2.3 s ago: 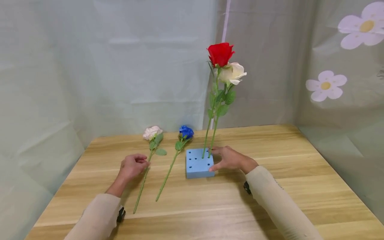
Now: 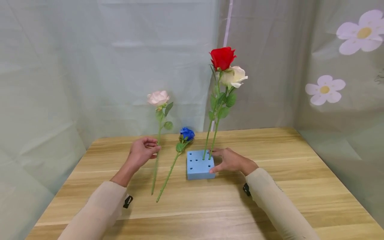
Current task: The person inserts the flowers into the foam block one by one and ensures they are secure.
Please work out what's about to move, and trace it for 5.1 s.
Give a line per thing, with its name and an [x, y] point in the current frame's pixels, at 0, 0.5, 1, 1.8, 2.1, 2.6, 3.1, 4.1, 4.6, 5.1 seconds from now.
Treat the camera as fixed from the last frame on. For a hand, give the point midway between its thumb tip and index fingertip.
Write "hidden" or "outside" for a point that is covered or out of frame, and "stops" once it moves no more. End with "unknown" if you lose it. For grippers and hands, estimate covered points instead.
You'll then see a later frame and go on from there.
pale pink rose: [160, 134] [166, 126] [172, 122] [180, 116] [182, 113] [186, 108] [190, 107] [195, 107] [196, 107] [197, 111]
left hand: [152, 145] [159, 140] [164, 137] [173, 132] [175, 130] [180, 126] [184, 125] [191, 125] [191, 125] [191, 129]

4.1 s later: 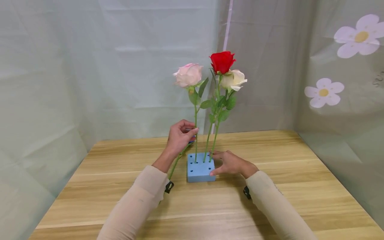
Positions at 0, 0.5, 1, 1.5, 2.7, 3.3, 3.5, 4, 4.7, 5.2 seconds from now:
pale pink rose: [196, 110] [196, 110] [197, 113] [195, 115] [198, 117] stops
left hand: [191, 128] [191, 128] [192, 131] [191, 132] [192, 136] [192, 135] [192, 134] [186, 140] [173, 150] [169, 158]

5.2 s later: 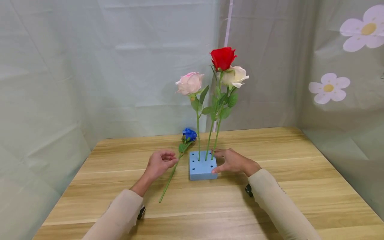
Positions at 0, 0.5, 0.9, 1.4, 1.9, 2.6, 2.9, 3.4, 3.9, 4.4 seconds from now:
blue rose: [179, 159] [179, 159] [179, 159] [177, 159] [177, 159] [175, 159] [175, 157] [169, 146] [163, 131] [164, 124]
left hand: [169, 158] [167, 161] [165, 165] [166, 172] [166, 177] [167, 177] [164, 175] [159, 163] [159, 150] [161, 145]

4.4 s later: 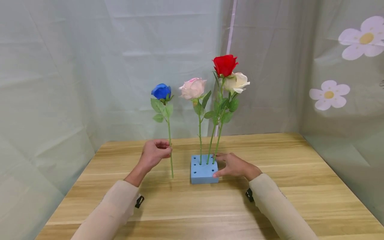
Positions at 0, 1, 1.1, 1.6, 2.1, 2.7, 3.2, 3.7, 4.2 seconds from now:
blue rose: [169, 124] [170, 117] [171, 116] [178, 121] [180, 120] [182, 121] [182, 122] [185, 128] [188, 129]
left hand: [164, 148] [169, 143] [170, 143] [176, 146] [180, 145] [182, 145] [183, 146] [185, 151] [186, 152]

